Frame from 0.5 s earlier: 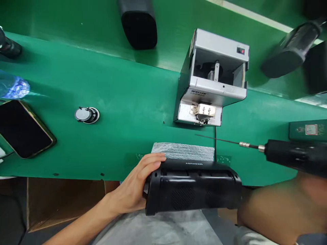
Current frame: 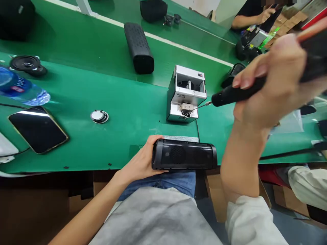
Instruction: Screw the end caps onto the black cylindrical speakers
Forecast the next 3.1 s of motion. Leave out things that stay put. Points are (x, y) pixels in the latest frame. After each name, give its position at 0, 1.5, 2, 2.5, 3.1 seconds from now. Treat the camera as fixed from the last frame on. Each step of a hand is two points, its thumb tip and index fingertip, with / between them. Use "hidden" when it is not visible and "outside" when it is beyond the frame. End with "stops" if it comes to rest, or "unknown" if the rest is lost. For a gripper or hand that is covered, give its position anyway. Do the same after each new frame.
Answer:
black electric screwdriver: (271, 80) hidden hidden hidden (303, 39)
black cylindrical speaker: (184, 155) (180, 159) (178, 159) (186, 155) (185, 154)
left hand: (167, 168)/(164, 137) (171, 170)/(163, 130) stops

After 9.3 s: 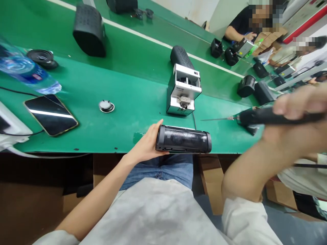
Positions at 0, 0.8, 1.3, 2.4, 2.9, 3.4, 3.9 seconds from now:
black electric screwdriver: (281, 116) (253, 40) (299, 141) (297, 163) (296, 154) (285, 156) (213, 141)
black cylindrical speaker: (183, 140) (183, 140) (183, 139) (185, 141) (185, 142) (180, 156) (152, 36)
left hand: (168, 152)/(164, 119) (168, 152)/(164, 119) (167, 150)/(163, 119) (162, 149)/(160, 120) (163, 148)/(159, 120) (146, 160)/(147, 131) (139, 43)/(119, 40)
right hand: (280, 102)/(290, 98) (221, 22)/(226, 39) outside (258, 146)/(270, 151) (264, 143)/(271, 145) (287, 158)/(272, 149) (213, 134)/(210, 133)

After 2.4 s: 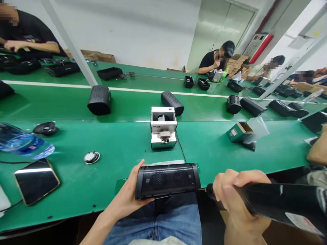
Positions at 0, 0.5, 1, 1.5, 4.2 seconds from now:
black electric screwdriver: (266, 200) (261, 187) (273, 183) (205, 171) (212, 170)
black cylindrical speaker: (168, 180) (165, 178) (153, 201) (123, 98) (156, 102)
black cylindrical speaker: (100, 99) (100, 99) (100, 99) (100, 99) (99, 125)
left hand: (150, 194)/(143, 160) (151, 192)/(144, 159) (119, 219)/(129, 176) (119, 102)/(105, 102) (104, 162)/(93, 132)
right hand: (226, 181)/(236, 187) (225, 178)/(233, 179) (274, 187)/(260, 175) (203, 162)/(202, 161) (208, 164)/(200, 161)

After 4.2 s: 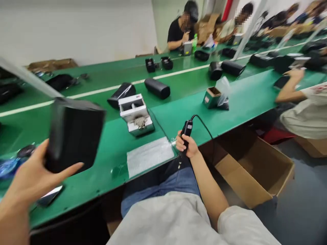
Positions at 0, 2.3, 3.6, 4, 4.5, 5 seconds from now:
black electric screwdriver: (185, 138) (69, 130) (96, 110) (112, 88) (108, 102) (103, 118)
black cylindrical speaker: (75, 135) (135, 158) (137, 155) stops
left hand: (81, 159)/(60, 140) (146, 175)/(128, 149) (145, 174)/(131, 151) stops
right hand: (181, 134)/(175, 135) (51, 108)/(48, 107) (80, 89)/(83, 92) (101, 86)/(107, 85) unknown

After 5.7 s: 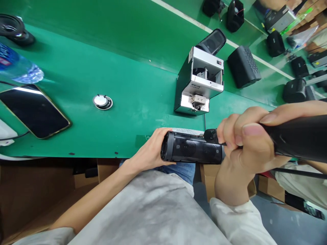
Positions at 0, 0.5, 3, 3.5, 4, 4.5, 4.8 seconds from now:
black electric screwdriver: (273, 136) outside outside outside outside outside outside

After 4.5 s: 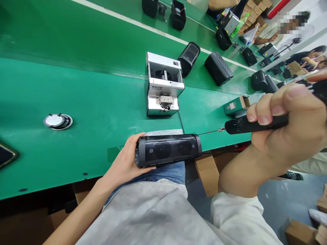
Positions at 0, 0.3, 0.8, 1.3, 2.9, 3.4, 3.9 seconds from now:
black electric screwdriver: (276, 117) (256, 115) (254, 116) (287, 108) hidden hidden hidden
right hand: (285, 90)/(320, 79) (234, 109)/(253, 103) (234, 112)/(248, 111) unknown

